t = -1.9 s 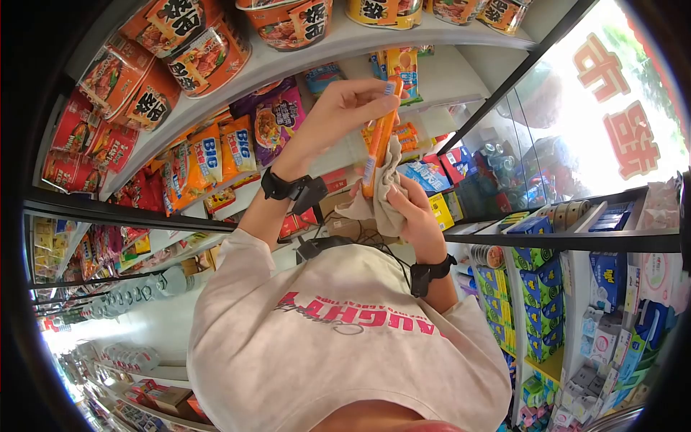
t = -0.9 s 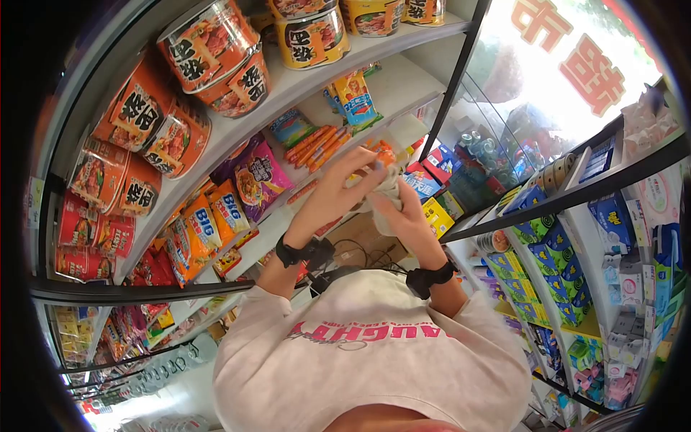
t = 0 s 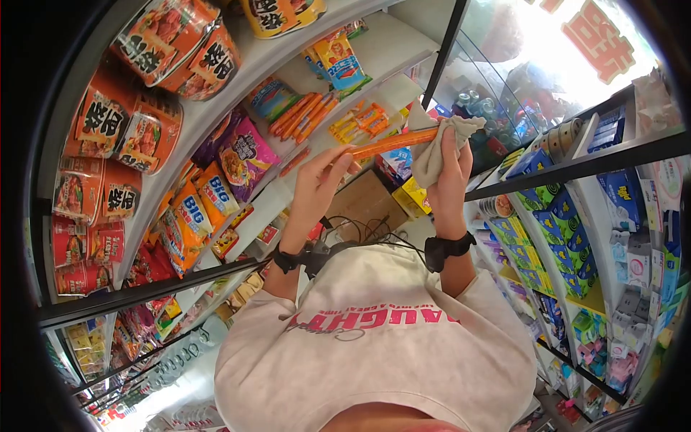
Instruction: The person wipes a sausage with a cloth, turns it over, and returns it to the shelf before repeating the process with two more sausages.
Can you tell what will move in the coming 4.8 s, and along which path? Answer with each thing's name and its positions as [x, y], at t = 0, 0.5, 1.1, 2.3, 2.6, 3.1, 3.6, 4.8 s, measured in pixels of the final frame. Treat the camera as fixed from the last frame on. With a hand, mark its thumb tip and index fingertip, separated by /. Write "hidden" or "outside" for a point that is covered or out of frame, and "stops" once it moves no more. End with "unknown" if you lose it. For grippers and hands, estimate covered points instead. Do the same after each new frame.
beige cleaning cloth: [441, 148] [381, 146] [333, 99] [338, 167] [320, 159] [321, 175] [354, 171] [404, 115]
orange wrapped sausage: [395, 141] [347, 144] [305, 122] [310, 117] stops
orange wrapped sausage: hidden hidden hidden hidden hidden hidden [334, 178] [339, 145]
left hand: [346, 160]/[353, 149] [299, 162]/[305, 149] [287, 149]/[282, 140] [312, 169]/[312, 168] [299, 169]/[294, 165] [296, 166]/[295, 162] [326, 181]/[324, 178] [308, 178]/[306, 162]
right hand: [455, 130]/[441, 118] [386, 126]/[378, 119] [322, 108]/[329, 105] [335, 175]/[338, 165] [316, 166]/[320, 158] [318, 181]/[321, 176] [355, 163]/[351, 163] [418, 95]/[396, 86]

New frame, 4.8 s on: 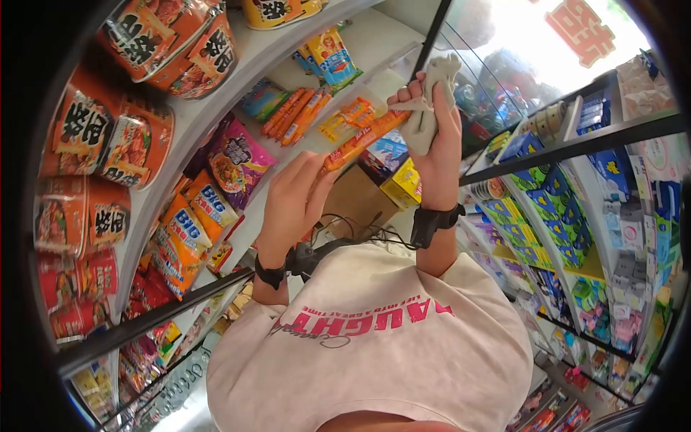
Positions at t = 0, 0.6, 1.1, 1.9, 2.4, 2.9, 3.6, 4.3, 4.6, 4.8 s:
beige cleaning cloth: [429, 106] [455, 127] [465, 144] [484, 155] [488, 157] [432, 164] [347, 207] [278, 173] [277, 156] [305, 139]
orange wrapped sausage: [365, 138] [377, 153] [400, 167] [425, 175] [435, 175] [378, 135] [276, 209] [258, 188] [280, 194] [293, 178]
left hand: [331, 175]/[327, 159] [368, 187]/[359, 200] [412, 194]/[404, 222] [443, 205]/[431, 232] [454, 201]/[442, 222] [430, 193]/[417, 179] [296, 208]/[296, 194] [257, 205]/[240, 184] [281, 203]/[262, 181] [290, 188]/[278, 176]
right hand: [443, 86]/[418, 78] [472, 111]/[450, 96] [480, 130]/[460, 115] [499, 136]/[485, 122] [498, 147]/[482, 126] [437, 176]/[415, 177] [344, 205]/[334, 215] [278, 166]/[266, 165] [273, 159]/[271, 156] [299, 134]/[291, 138]

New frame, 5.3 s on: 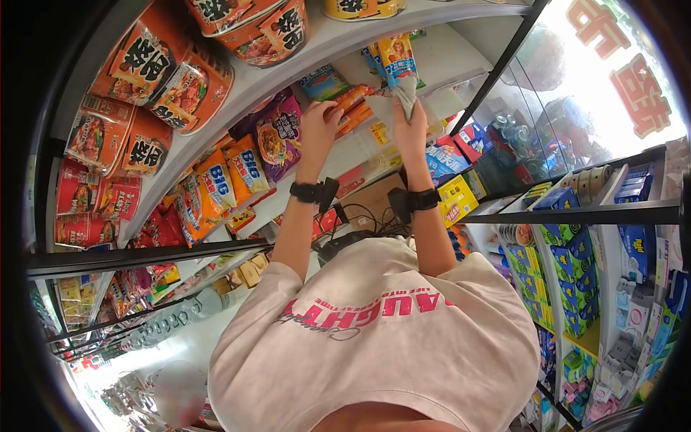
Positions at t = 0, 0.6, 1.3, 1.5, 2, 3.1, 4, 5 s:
beige cleaning cloth: [405, 95] [415, 101] [387, 187] [393, 193] [398, 204] [401, 204] [390, 133] [336, 152]
red wrapped sausage: hidden hidden [334, 141] [334, 141] [333, 138] [345, 156] [345, 173] [317, 126]
left hand: [342, 110]/[336, 103] [373, 141]/[373, 140] [337, 158]/[324, 140] [335, 154]/[325, 134] [330, 148]/[321, 125] [340, 166]/[335, 164] [320, 186]/[335, 184] [304, 175]/[302, 156]
right hand: [396, 98]/[399, 97] [411, 104]/[407, 105] [387, 184]/[384, 185] [394, 189]/[389, 190] [401, 200]/[395, 199] [406, 199]/[397, 199] [405, 116]/[385, 117] [324, 161]/[318, 160]

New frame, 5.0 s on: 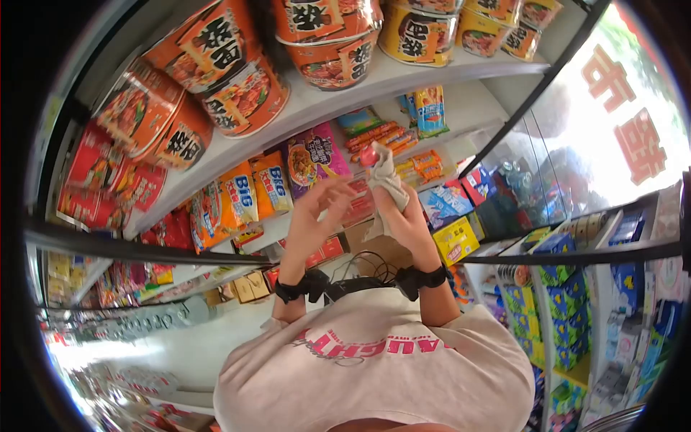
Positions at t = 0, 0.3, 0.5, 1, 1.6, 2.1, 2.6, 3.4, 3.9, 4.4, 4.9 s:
beige cleaning cloth: [385, 186] [401, 195] [407, 205] [443, 221] [458, 197] [483, 200] [480, 201] [468, 199] [477, 200] [474, 197] [445, 180]
red wrapped sausage: [369, 158] [375, 167] [365, 169] [390, 190] [406, 175] [433, 176] [426, 174] [415, 171] [418, 172] [411, 171] [403, 172]
left hand: [352, 202]/[350, 184] [380, 180]/[379, 165] [346, 161]/[356, 140] [357, 171]/[369, 141] [406, 168]/[393, 139] [434, 177]/[435, 145] [420, 170]/[427, 144] [410, 167]/[415, 149] [408, 165]/[412, 155] [399, 164]/[402, 157] [397, 183]/[394, 169]
right hand: [374, 192]/[367, 190] [395, 214]/[386, 204] [404, 218]/[392, 211] [442, 198]/[432, 238] [458, 192]/[441, 198] [494, 189]/[473, 178] [491, 189]/[466, 178] [471, 184]/[451, 186] [480, 185]/[461, 192] [475, 183]/[457, 197] [452, 165]/[437, 158]

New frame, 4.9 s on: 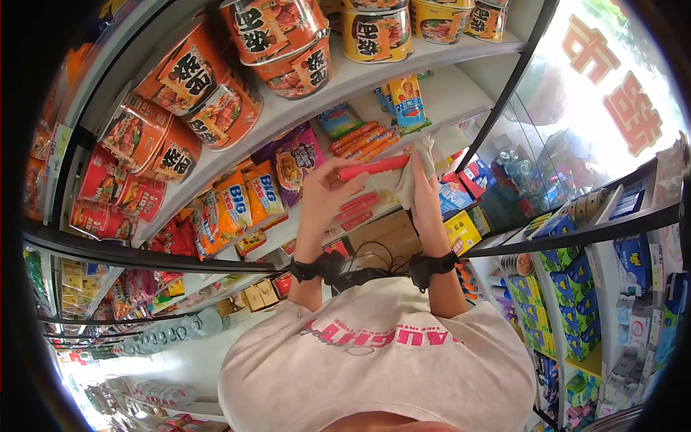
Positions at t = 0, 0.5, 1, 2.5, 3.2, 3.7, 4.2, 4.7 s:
beige cleaning cloth: [416, 168] [370, 171] [402, 143] [363, 189] [399, 198] [401, 171] [362, 158] [403, 172]
red wrapped sausage: [376, 166] [351, 179] [363, 138] stops
red wrapped sausage: hidden hidden hidden [353, 205] [366, 196] [373, 184] [355, 151] [376, 191]
left hand: [361, 175]/[359, 162] [350, 182]/[350, 173] [351, 145]/[347, 139] [347, 202]/[347, 197] [353, 202]/[350, 203] [365, 206]/[362, 191] [340, 197]/[345, 187] [359, 206]/[364, 204]
right hand: [419, 153]/[406, 149] [362, 166]/[359, 167] [392, 145]/[386, 143] [365, 196]/[368, 190] [396, 192]/[392, 200] [412, 149]/[397, 150] [359, 152]/[348, 150] [410, 159]/[393, 148]

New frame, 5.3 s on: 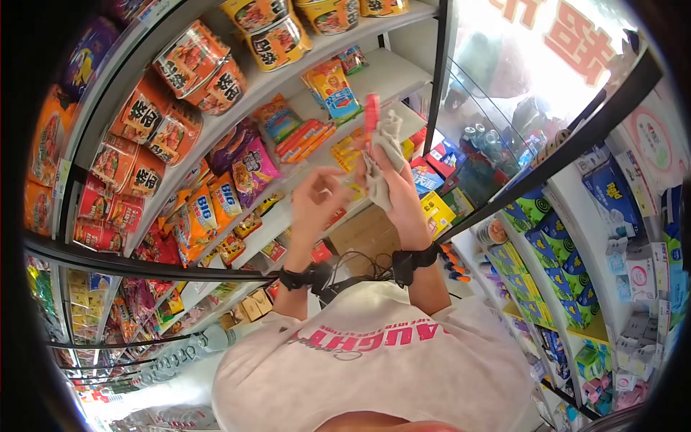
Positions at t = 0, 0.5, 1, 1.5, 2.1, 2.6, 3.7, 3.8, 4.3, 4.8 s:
beige cleaning cloth: [384, 157] [386, 188] [399, 179] [428, 172] [461, 164] [458, 161] [384, 176] [380, 170] [395, 176] [411, 169]
red wrapped sausage: [371, 124] [359, 160] [357, 151] [370, 129] [410, 159] [407, 150] [373, 145] [362, 141] [348, 157] [360, 156]
left hand: [348, 186]/[344, 174] [355, 154]/[358, 143] [337, 127]/[327, 112] [376, 144]/[374, 123] [389, 167]/[387, 142] [377, 158]/[376, 142] [370, 153]/[374, 140] [356, 148]/[362, 134] [325, 144]/[324, 120] [336, 145]/[338, 122]
right hand: [378, 151]/[360, 147] [380, 188]/[366, 191] [394, 173]/[379, 182] [428, 159]/[409, 156] [457, 153]/[445, 148] [461, 150]/[446, 140] [371, 191]/[367, 179] [363, 187]/[362, 173] [390, 171]/[370, 162] [404, 164]/[391, 154]

